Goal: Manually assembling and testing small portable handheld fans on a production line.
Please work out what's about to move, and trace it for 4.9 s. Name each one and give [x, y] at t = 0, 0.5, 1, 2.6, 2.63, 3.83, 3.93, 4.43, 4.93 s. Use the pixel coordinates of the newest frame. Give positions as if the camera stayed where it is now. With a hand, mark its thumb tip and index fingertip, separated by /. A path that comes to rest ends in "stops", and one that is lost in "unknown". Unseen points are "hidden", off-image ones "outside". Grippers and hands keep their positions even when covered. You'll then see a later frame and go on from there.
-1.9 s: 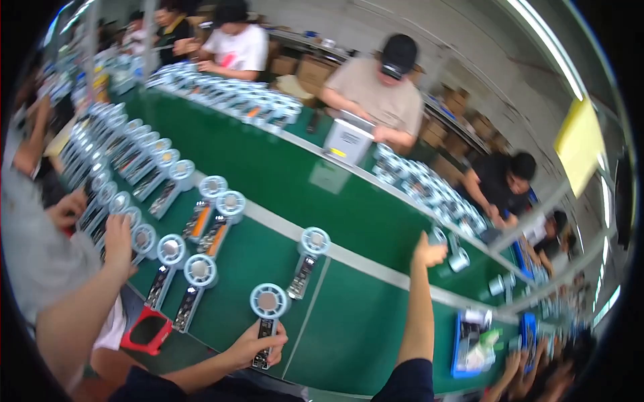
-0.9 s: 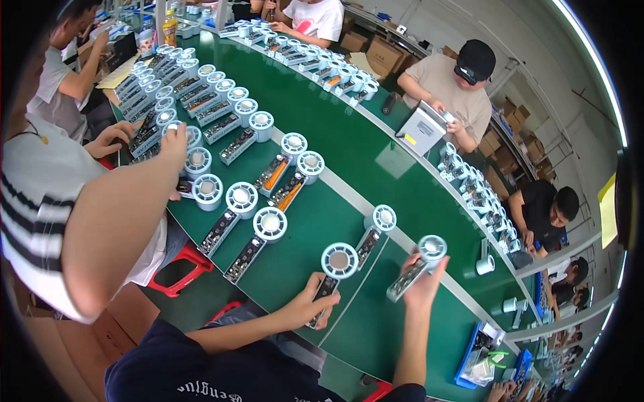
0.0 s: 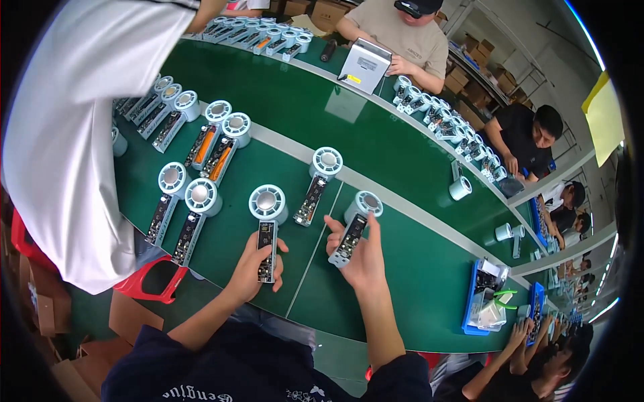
light blue handheld fan: [268, 225] [271, 223] [268, 226] [265, 230] [265, 229] [268, 232] [270, 231] [267, 230] [252, 192]
light blue handheld fan: [357, 223] [340, 218] [311, 229] [303, 236] [303, 236] [306, 236] [308, 234] [307, 234] [297, 201]
left hand: [270, 249]/[277, 235] [266, 246]/[275, 234] [263, 252]/[274, 238] [264, 251]/[277, 240] [264, 251]/[277, 241] [266, 250]/[280, 238] [269, 253]/[284, 238] [264, 247]/[278, 232] [248, 207]/[260, 206]
right hand: [376, 214]/[344, 215] [337, 233]/[320, 222] [304, 250]/[295, 231] [295, 260]/[290, 232] [295, 260]/[290, 232] [296, 261]/[289, 234] [299, 262]/[290, 234] [298, 254]/[291, 235] [300, 209]/[281, 208]

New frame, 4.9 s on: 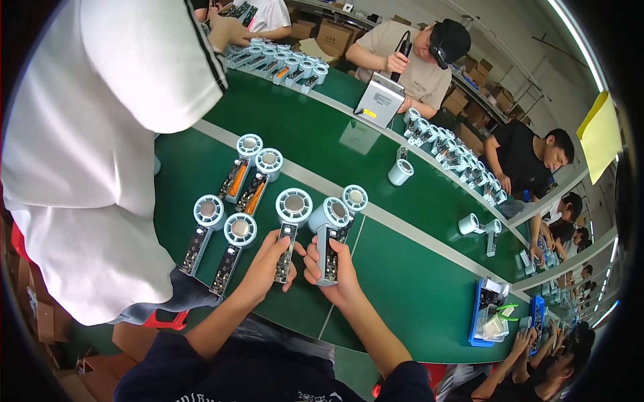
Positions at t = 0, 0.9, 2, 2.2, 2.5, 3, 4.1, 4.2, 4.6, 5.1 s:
light blue handheld fan: [289, 226] [283, 213] [288, 206] stops
light blue handheld fan: [329, 234] [309, 224] [321, 195] stops
light blue handheld fan: [401, 169] [401, 169] [401, 169] [401, 169] [361, 140] [337, 280] [324, 303] [330, 294] [343, 245] [337, 239]
light blue handheld fan: [472, 225] [472, 225] [472, 225] [472, 225] [472, 225] [472, 225] [427, 203] [430, 204] [386, 227] [357, 250]
left hand: [285, 239]/[293, 238] [283, 219]/[291, 227] [316, 298]/[330, 290] [321, 303]/[335, 301] [321, 301]/[333, 300] [329, 283]/[310, 254] [327, 320]/[338, 316] [326, 311]/[336, 306] [324, 268]/[338, 247] [317, 262]/[325, 236]
right hand: [332, 241]/[313, 240] [309, 229]/[297, 229] [350, 177]/[350, 154] [374, 151]/[363, 137] [370, 155]/[360, 142] [326, 290]/[353, 245] [426, 212]/[429, 207] [420, 215]/[421, 214] [389, 242]/[374, 229] [346, 273]/[342, 252]

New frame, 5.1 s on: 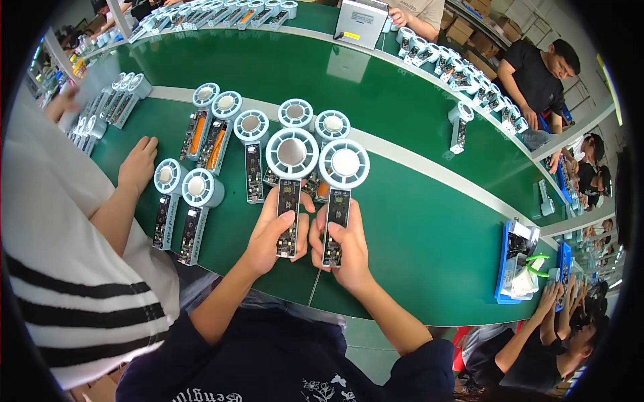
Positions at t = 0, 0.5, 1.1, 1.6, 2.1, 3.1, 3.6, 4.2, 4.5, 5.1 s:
light blue handheld fan: [290, 183] [291, 186] [291, 188] [291, 188] [291, 190] [299, 193] [283, 190] [227, 239] [230, 227] [232, 225]
light blue handheld fan: [339, 193] [341, 195] [338, 197] [339, 196] [339, 198] [345, 201] [333, 202] [272, 244] [269, 237] [271, 235]
left hand: [290, 215]/[301, 180] [292, 222]/[305, 183] [291, 224]/[304, 186] [292, 226]/[305, 187] [292, 224]/[303, 188] [292, 221]/[302, 188] [279, 210]/[296, 189] [224, 252]/[243, 239] [227, 242]/[245, 231] [228, 239]/[246, 231]
right hand: [332, 224]/[326, 197] [333, 228]/[325, 199] [330, 230]/[320, 206] [328, 230]/[324, 207] [328, 229]/[324, 205] [327, 226]/[320, 201] [325, 221]/[315, 203] [272, 259]/[264, 253] [266, 252]/[260, 245] [265, 251]/[263, 247]

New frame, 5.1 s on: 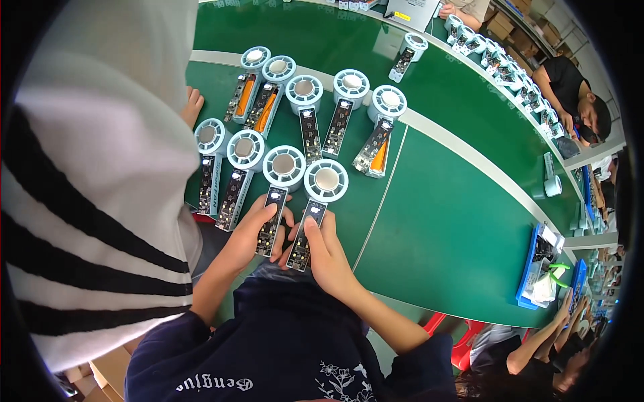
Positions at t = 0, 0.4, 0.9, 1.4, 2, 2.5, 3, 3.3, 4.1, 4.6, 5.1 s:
light blue handheld fan: [409, 54] [409, 54] [409, 54] [380, 42] [422, 163] [411, 222] [388, 216] stops
light blue handheld fan: [551, 180] [551, 180] [551, 180] [551, 180] [551, 180] [551, 180] [528, 147] [526, 144] [460, 225] [442, 248] [421, 230]
left hand: [272, 206]/[289, 199] [281, 225]/[277, 195] [322, 275]/[334, 252] [312, 251]/[325, 237] [376, 252]/[388, 234] [384, 232]/[397, 237] [375, 238]/[383, 226] [376, 241]/[386, 232] [382, 236]/[391, 227] [376, 236]/[390, 225] [373, 243]/[386, 219]
right hand: [310, 222]/[306, 217] [311, 219]/[317, 223] [389, 64]/[387, 66] [358, 52]/[365, 52] [410, 221]/[417, 199] [390, 288]/[392, 250] [515, 145]/[534, 166] [517, 144]/[533, 159] [479, 218]/[448, 198] [434, 264]/[418, 248] [409, 254]/[397, 236]

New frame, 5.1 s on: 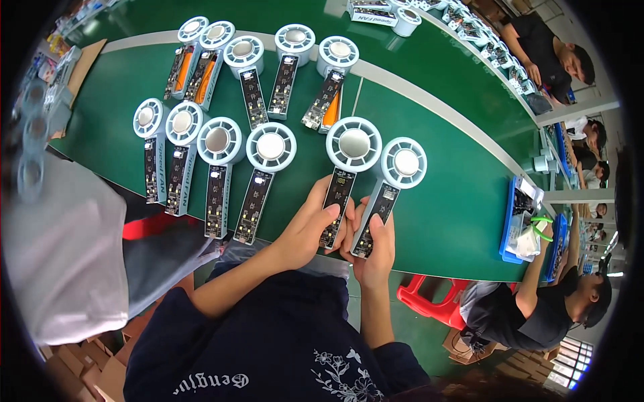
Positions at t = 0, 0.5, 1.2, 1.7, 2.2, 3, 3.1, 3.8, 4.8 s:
light blue handheld fan: [344, 173] [344, 181] [343, 180] [349, 182] [346, 182] [331, 186] [331, 188] [327, 205] [90, 110]
light blue handheld fan: [388, 188] [391, 188] [388, 188] [390, 193] [390, 198] [389, 202] [388, 203] [385, 228] [150, 72]
left hand: [336, 207]/[348, 180] [338, 215]/[348, 183] [338, 214]/[348, 193] [339, 217]/[349, 180] [338, 216]/[349, 184] [330, 213]/[339, 184] [330, 213]/[339, 184] [325, 224]/[337, 190] [85, 127]/[110, 108]
right hand: [379, 216]/[363, 197] [374, 222]/[363, 201] [374, 222]/[362, 200] [379, 223]/[367, 201] [375, 226]/[365, 201] [358, 228]/[357, 199] [357, 228]/[357, 198] [354, 243]/[343, 226] [167, 96]/[170, 114]

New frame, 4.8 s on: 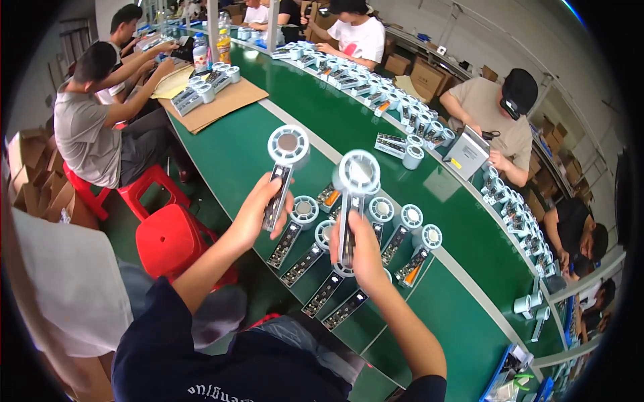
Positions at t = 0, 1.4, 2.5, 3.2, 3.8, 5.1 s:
light blue handheld fan: [282, 170] [298, 151] stops
light blue handheld fan: [354, 199] [320, 164] stops
light blue handheld fan: [523, 307] [523, 307] [501, 278] [443, 317] [411, 309] [415, 307]
light blue handheld fan: [535, 294] [535, 294] [535, 294] [535, 294] [517, 260] [447, 341]
left hand: [273, 179]/[291, 180] [290, 158]/[295, 145] unknown
right hand: [348, 217]/[336, 224] [294, 168]/[304, 170] [501, 288]/[496, 272] [438, 298]/[453, 302] [511, 261]/[523, 264] [425, 357]/[437, 355]

